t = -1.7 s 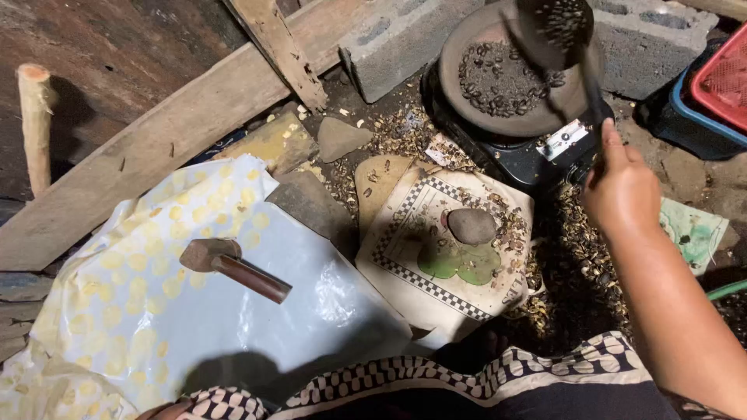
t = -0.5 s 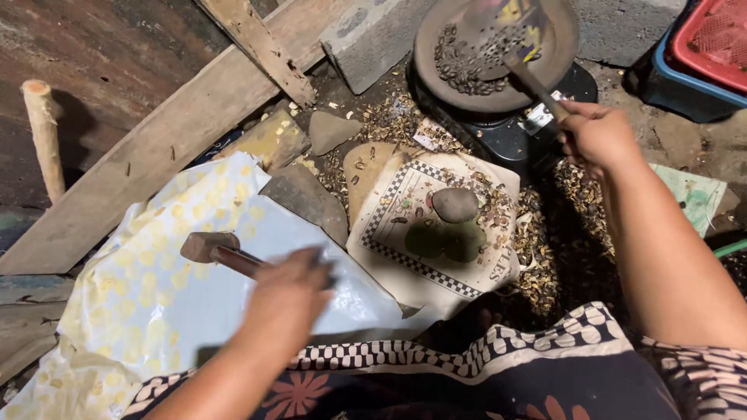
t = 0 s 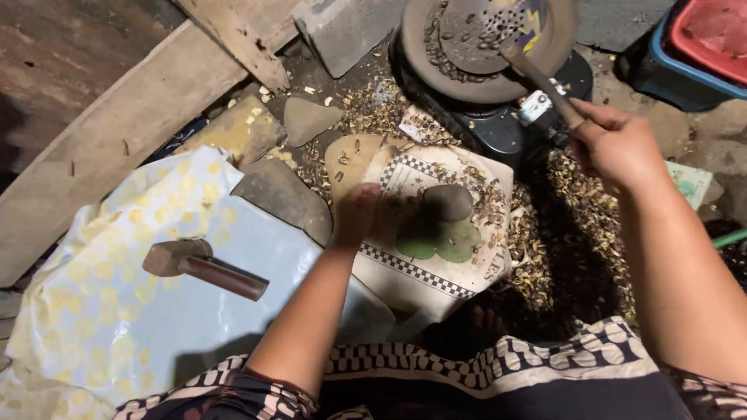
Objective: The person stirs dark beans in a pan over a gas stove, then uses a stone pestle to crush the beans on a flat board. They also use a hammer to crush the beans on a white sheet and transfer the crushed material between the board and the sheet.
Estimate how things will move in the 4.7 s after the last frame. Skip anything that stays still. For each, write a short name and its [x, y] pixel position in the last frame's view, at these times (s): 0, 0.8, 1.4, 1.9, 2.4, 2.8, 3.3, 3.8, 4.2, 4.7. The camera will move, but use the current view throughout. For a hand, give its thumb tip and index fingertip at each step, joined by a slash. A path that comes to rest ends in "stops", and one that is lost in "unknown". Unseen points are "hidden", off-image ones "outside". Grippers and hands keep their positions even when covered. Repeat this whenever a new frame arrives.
perforated metal ladle with wooden handle: [509, 49] [520, 85] [491, 58] [480, 62] [497, 33] outside [495, 77] [509, 37] [503, 69] [503, 69]
left hand: [377, 193]/[381, 191] [397, 217]/[404, 221] [369, 177]/[388, 185] [395, 100]/[410, 93] [406, 63]/[416, 67] [411, 118]/[413, 134] [394, 227]/[400, 216] [394, 225]/[393, 215] [394, 224]/[386, 214] [397, 226]/[394, 217]
right hand: [573, 121]/[566, 103] [560, 122]/[563, 112] [565, 133]/[564, 120] [562, 131]/[565, 121] [577, 132]/[583, 113] [614, 106]/[625, 73] [551, 128]/[547, 118] [556, 134]/[559, 109] [460, 190]/[451, 165] [434, 224]/[434, 192]

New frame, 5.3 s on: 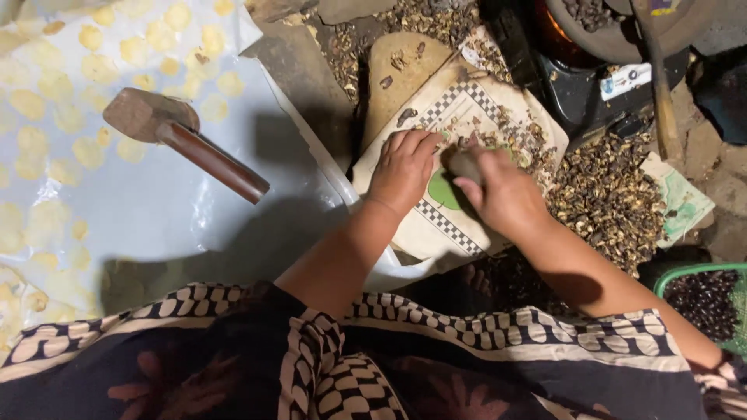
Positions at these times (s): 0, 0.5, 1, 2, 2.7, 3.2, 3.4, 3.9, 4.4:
round grey stone pestle: [466, 165] [473, 158] [468, 143] [453, 141] [444, 137] [432, 139] [440, 133] [412, 136] [427, 132]
left hand: [432, 156]/[439, 140] [444, 161]/[443, 147] [428, 152]/[429, 142] [422, 148]/[423, 141] [411, 147]/[414, 136] [403, 149]/[402, 138] [410, 147]/[407, 138] [391, 140]/[397, 126] [408, 146]/[408, 134]
right hand: [460, 181]/[472, 146] [465, 173]/[480, 144] [460, 160]/[477, 136] [450, 165]/[462, 135] [439, 159]/[451, 132] [431, 158]/[440, 125] [435, 147]/[449, 122] [412, 157]/[420, 125] [432, 155]/[441, 126]

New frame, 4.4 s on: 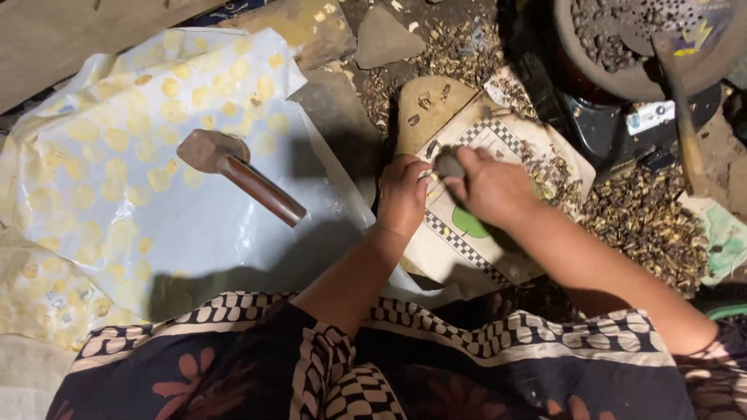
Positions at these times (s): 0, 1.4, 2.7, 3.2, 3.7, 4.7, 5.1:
round grey stone pestle: [449, 165] [513, 159] stops
left hand: [432, 176]/[432, 166] outside/[167, 362] outside outside outside outside [442, 214]/[448, 214]
right hand: [454, 186]/[463, 159] [513, 230]/[506, 228] [448, 188]/[440, 179] [454, 186]/[444, 186] [449, 217]/[426, 214] [452, 228]/[451, 235] [486, 212]/[477, 204]

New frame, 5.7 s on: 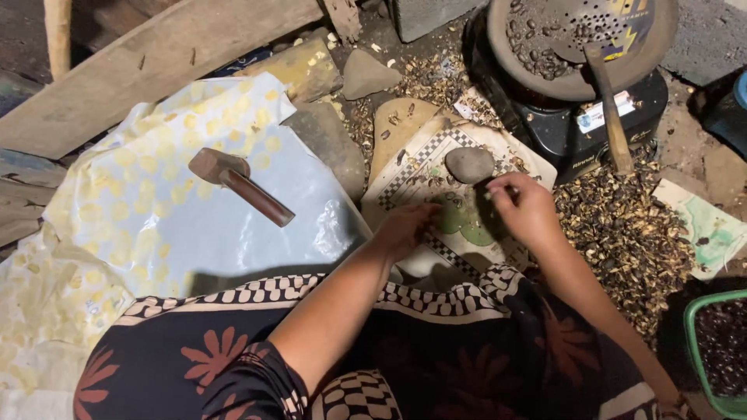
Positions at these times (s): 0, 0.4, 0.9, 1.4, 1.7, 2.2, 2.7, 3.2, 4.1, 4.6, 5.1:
hammer with brown handle: [237, 182] [237, 182] [237, 182] [237, 182] [233, 183] [230, 185] [221, 197] [211, 190] [210, 205] [194, 200] [199, 206]
handful of pale shelled kernels: hidden [419, 217] [300, 179] [146, 129] [178, 166] [212, 205] [199, 213] [187, 220] hidden hidden hidden
left hand: [434, 204]/[439, 204] [422, 193]/[429, 204] [432, 211]/[438, 209] [148, 112]/[163, 103] [154, 214]/[162, 214] [214, 208]/[207, 205] [194, 218]/[188, 219] [192, 223]/[184, 220] [186, 237]/[178, 230] [189, 223]/[186, 222] [171, 244]/[165, 241]
right hand: [491, 197]/[485, 192] [463, 228]/[457, 223] [458, 235]/[451, 230] [376, 229]/[377, 218] [235, 190]/[252, 173] [220, 194]/[243, 181] [217, 208]/[234, 194] [208, 208]/[228, 192] [209, 218]/[225, 203] [188, 214]/[207, 198] [199, 218]/[205, 199]

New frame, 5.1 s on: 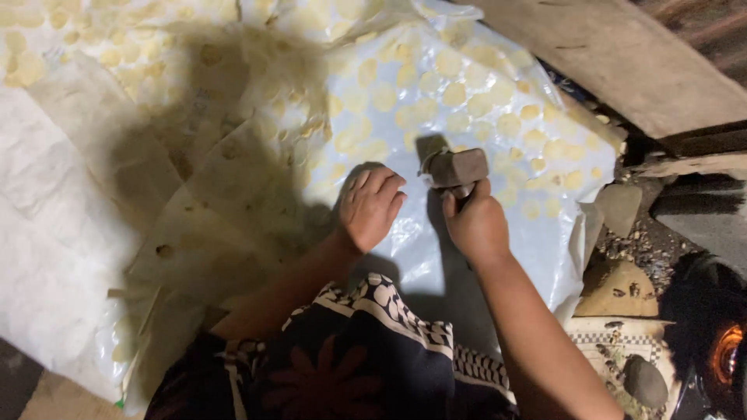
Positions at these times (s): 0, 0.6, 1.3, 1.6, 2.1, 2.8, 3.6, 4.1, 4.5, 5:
hammer with brown handle: [460, 183] [474, 170] [452, 136] [436, 151] [406, 175] [413, 174] [499, 245] stops
left hand: [399, 182]/[400, 175] [410, 167]/[404, 161] [381, 178]/[384, 177] [383, 172]/[383, 154] [352, 170]/[359, 153] [352, 170]/[362, 157] [341, 140]/[353, 117] unknown
right hand: [450, 193]/[472, 186] [462, 176]/[477, 179] [436, 156]/[462, 150] [429, 164]/[446, 164] [402, 191]/[425, 185] [409, 192]/[429, 187] [506, 275]/[519, 247] outside outside outside

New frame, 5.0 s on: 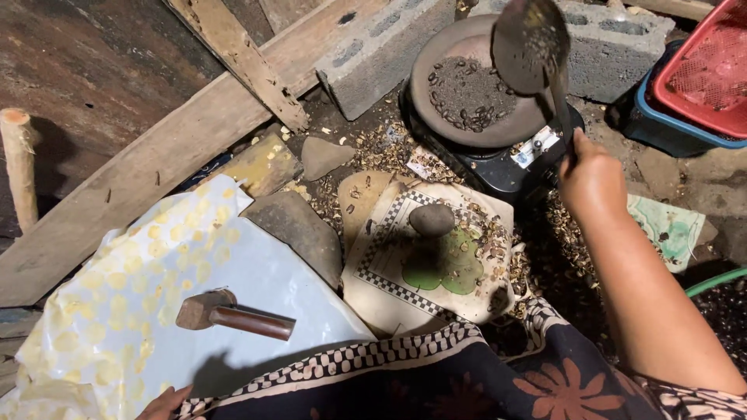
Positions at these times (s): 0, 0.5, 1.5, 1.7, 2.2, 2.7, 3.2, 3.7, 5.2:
perforated metal ladle with wooden handle: [549, 75] [509, 78] [521, 88] [521, 97] [491, 105] [492, 112] [491, 110] [500, 104] [539, 89]
left hand: [205, 410]/[195, 378] [202, 418]/[200, 379] [202, 418]/[201, 374] outside/[202, 377] [197, 419]/[191, 385] [200, 415]/[196, 383] [202, 417]/[196, 385] outside/[204, 387] [393, 217]/[392, 200]
right hand: [566, 159]/[573, 129] [554, 158]/[552, 128] [556, 156]/[564, 145] [558, 156]/[567, 149] [546, 159]/[552, 150] [546, 169]/[550, 159] [544, 169]/[549, 160] [547, 164]/[556, 157] [576, 140]/[588, 131]

